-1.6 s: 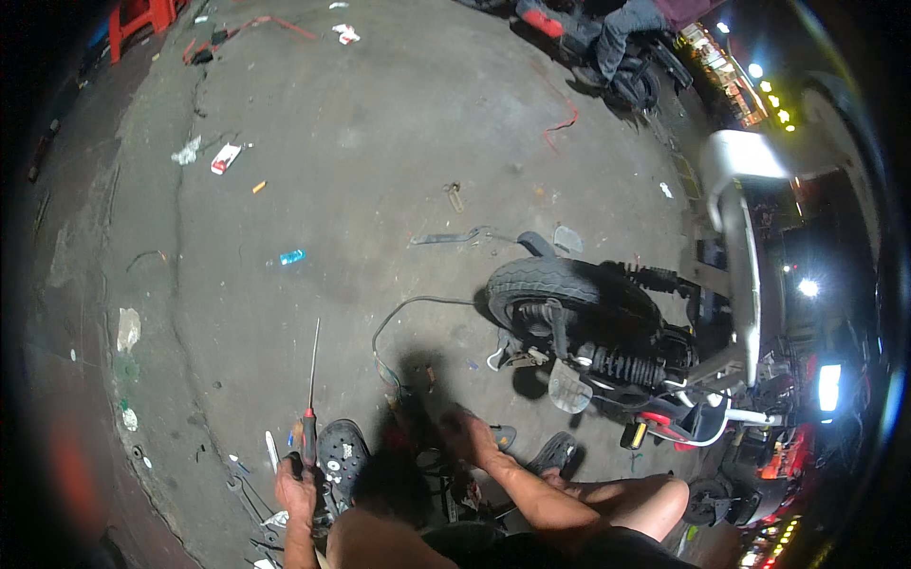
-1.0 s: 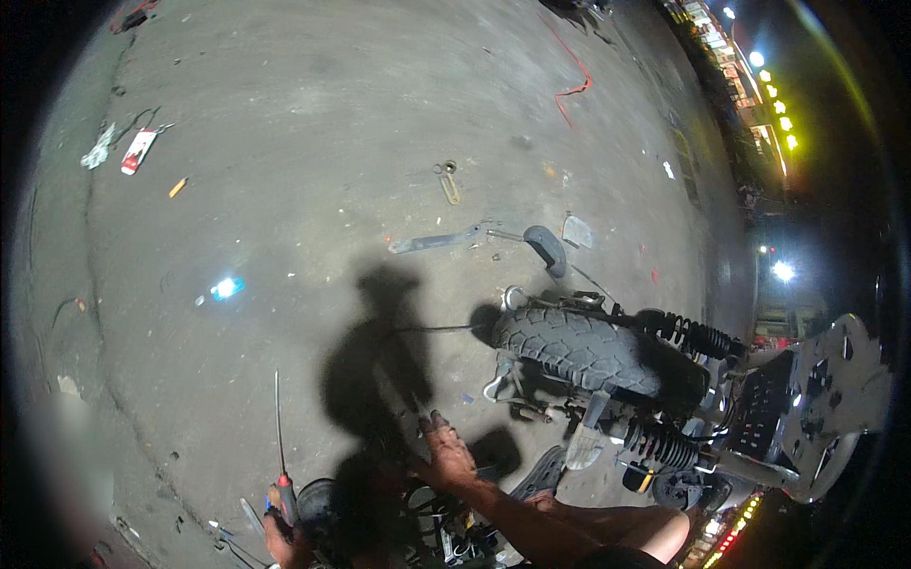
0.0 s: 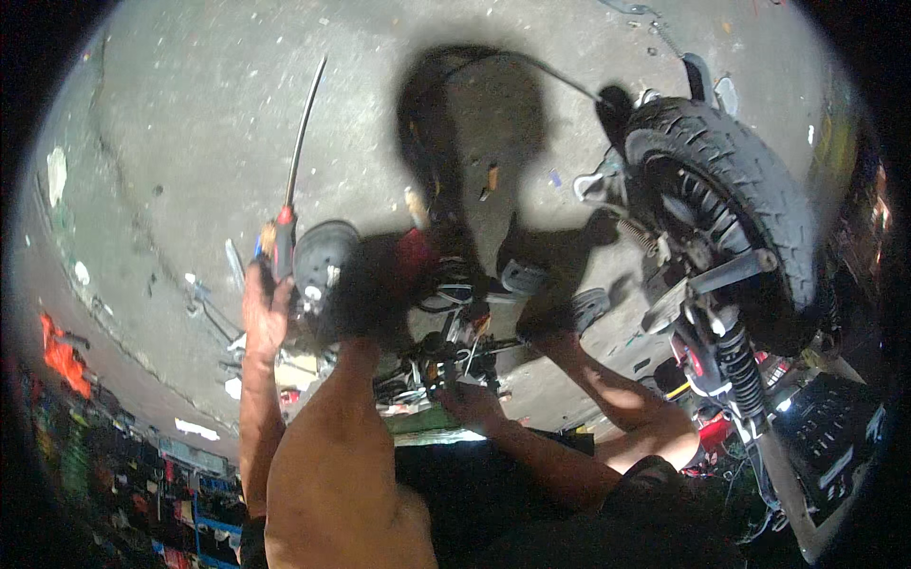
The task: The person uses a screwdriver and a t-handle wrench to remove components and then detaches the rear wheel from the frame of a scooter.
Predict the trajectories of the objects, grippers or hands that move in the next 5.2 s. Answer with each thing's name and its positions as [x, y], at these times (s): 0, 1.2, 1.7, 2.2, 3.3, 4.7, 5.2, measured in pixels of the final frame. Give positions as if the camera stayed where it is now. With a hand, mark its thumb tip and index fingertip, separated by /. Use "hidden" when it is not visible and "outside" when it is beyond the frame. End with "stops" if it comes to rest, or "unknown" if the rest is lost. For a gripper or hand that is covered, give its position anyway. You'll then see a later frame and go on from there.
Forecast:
steel T-handle socket wrench: [450, 367] [449, 336] [480, 336] [491, 330] [574, 333] [580, 295] [592, 339]
left hand: [288, 282]/[272, 261] [283, 256]/[273, 241] [339, 278]/[331, 267] [361, 259]/[352, 245] outside [523, 352]/[531, 334] [508, 337]/[512, 332]
right hand: [442, 400]/[445, 394] [428, 379]/[427, 362] [479, 362]/[477, 352] [495, 321]/[489, 322] [530, 366]/[506, 359] [569, 300]/[562, 286] [526, 429]/[527, 396]

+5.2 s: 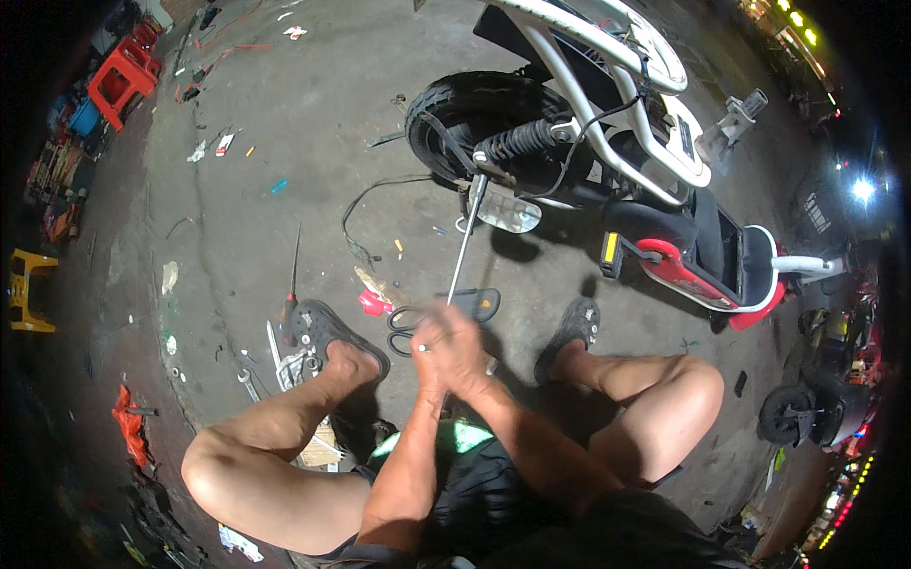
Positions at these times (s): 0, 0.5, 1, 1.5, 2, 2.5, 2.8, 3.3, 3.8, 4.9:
left hand: [441, 322]/[443, 318] [450, 320]/[451, 331] [437, 339]/[414, 332] [428, 341]/[422, 344] [429, 330]/[445, 345] [445, 343]/[438, 335] [444, 334]/[449, 337] [448, 340]/[445, 341] [434, 332]/[445, 342] [461, 350]/[451, 315]
right hand: [420, 319]/[425, 309] [404, 314]/[421, 291] [455, 265]/[451, 273] [450, 272]/[447, 278] [451, 277]/[440, 285] [455, 282]/[448, 289] [455, 280]/[448, 288] [448, 281]/[444, 287] [452, 279]/[449, 283] [454, 269]/[454, 280]

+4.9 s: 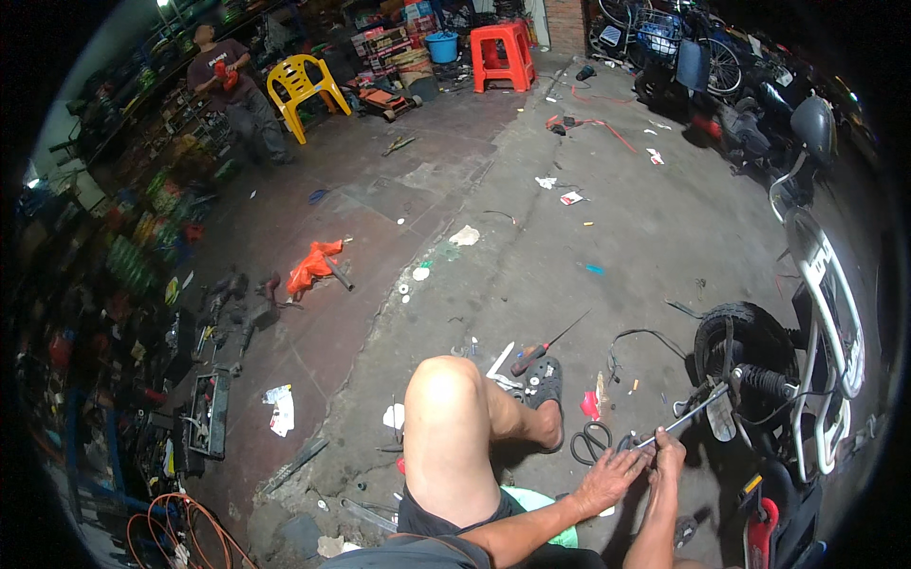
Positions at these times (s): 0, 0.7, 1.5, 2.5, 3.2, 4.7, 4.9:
steel T-handle socket wrench: [680, 420] [675, 428] [670, 420] [674, 425] [673, 425] [668, 426] [663, 426]
left hand: [623, 479]/[643, 452] [624, 474]/[630, 450] [619, 457]/[611, 456] [621, 453]/[621, 471] [622, 467]/[619, 461] [614, 457]/[621, 455] [607, 456]/[614, 451]
right hand: [661, 428]/[654, 435] [658, 434]/[655, 443] [652, 425]/[646, 433] [663, 428]/[653, 430] [659, 421]/[654, 429] [718, 384]/[718, 395] [717, 383]/[720, 397]

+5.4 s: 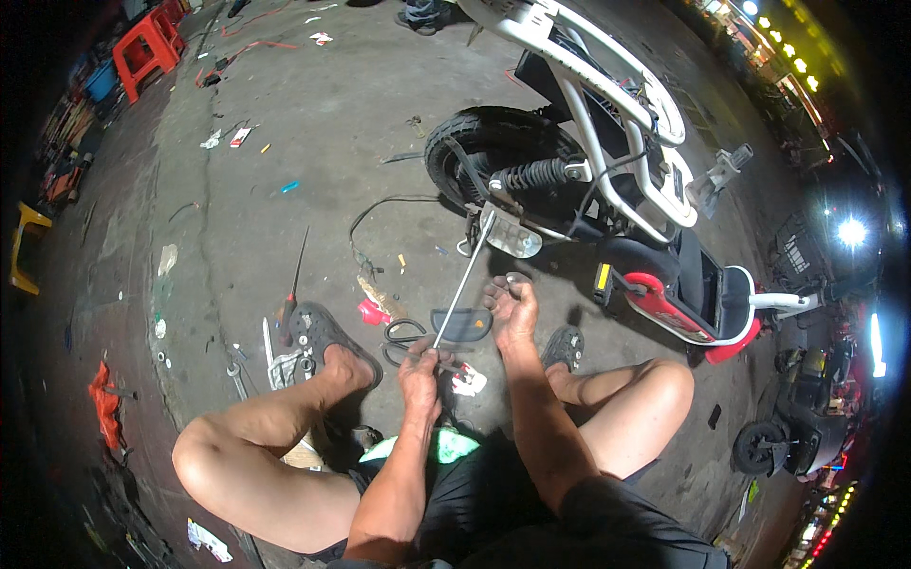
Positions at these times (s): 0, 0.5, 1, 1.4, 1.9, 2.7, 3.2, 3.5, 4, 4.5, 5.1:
left hand: [433, 353]/[434, 341] [448, 349]/[445, 331] [452, 348]/[452, 338] [454, 347]/[449, 336] [423, 312]/[421, 302] [456, 366]/[443, 354] [444, 337]/[470, 337] [447, 360]/[437, 353] [438, 356]/[439, 358] [452, 354]/[455, 361] [450, 374]/[432, 348]
right hand: [514, 281]/[510, 271] [490, 312]/[481, 320] [467, 344]/[454, 348] [476, 340]/[462, 342] [482, 346]/[479, 355] [417, 322]/[423, 326] [476, 297]/[466, 310] [464, 300]/[462, 314] [453, 296]/[457, 313] [451, 290]/[454, 306] [446, 297]/[447, 307]

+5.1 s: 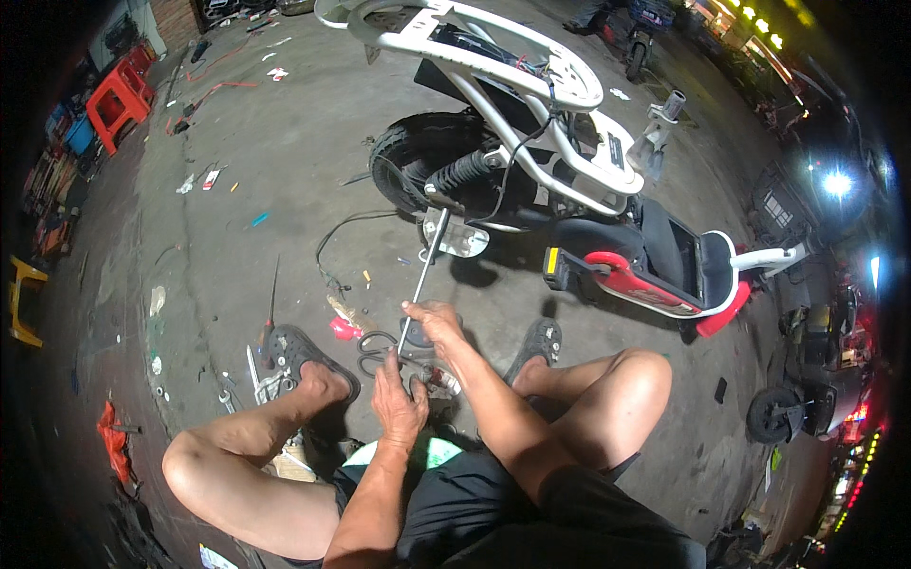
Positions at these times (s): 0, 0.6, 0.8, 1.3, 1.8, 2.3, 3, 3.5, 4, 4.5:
left hand: [414, 377]/[391, 353] [395, 365]/[392, 365] [418, 379]/[394, 354] [371, 352]/[407, 356] [392, 380]/[368, 345] [402, 365]/[384, 363] [415, 375]/[393, 343] [371, 349]/[387, 365] [415, 280]/[398, 275] [439, 276]/[436, 286]
right hand: [404, 304]/[408, 314] [405, 305]/[407, 319] [402, 304]/[413, 319] [403, 306]/[405, 317] [404, 308]/[413, 314] [409, 295]/[411, 311] [403, 299]/[415, 309] [410, 291]/[414, 307] [416, 302]/[425, 308] [471, 257]/[454, 262]

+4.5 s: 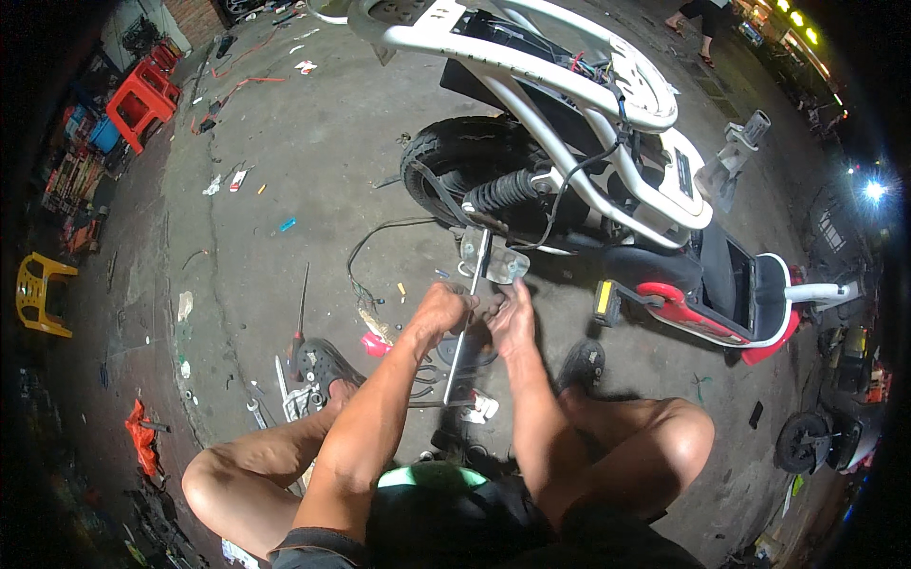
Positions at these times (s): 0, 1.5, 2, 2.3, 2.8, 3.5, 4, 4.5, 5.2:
steel T-handle socket wrench: [467, 317] [437, 358] [413, 377] [409, 375] [406, 388] [390, 375] [382, 368] stops
silver metal footrest plate: [500, 263] [466, 317] [444, 315] [445, 307] stops
flat dark metal bracket strip: [440, 192] [440, 192] [440, 192] [440, 192] [371, 291] [379, 288] [398, 301] stops
left hand: [477, 301]/[474, 312] [439, 345]/[441, 352] [415, 358]/[417, 359] [405, 357]/[410, 359] [396, 370]/[402, 372] [375, 352]/[381, 355] [366, 343]/[364, 341] [137, 222]/[136, 201] [357, 488]/[348, 484]
right hand: [514, 278]/[496, 281] [476, 321]/[472, 328] [454, 315]/[451, 322] [471, 304]/[472, 307] [413, 349]/[435, 342] [391, 312]/[396, 306] [507, 241]/[497, 249] [460, 337]/[461, 345] [469, 394]/[477, 394]

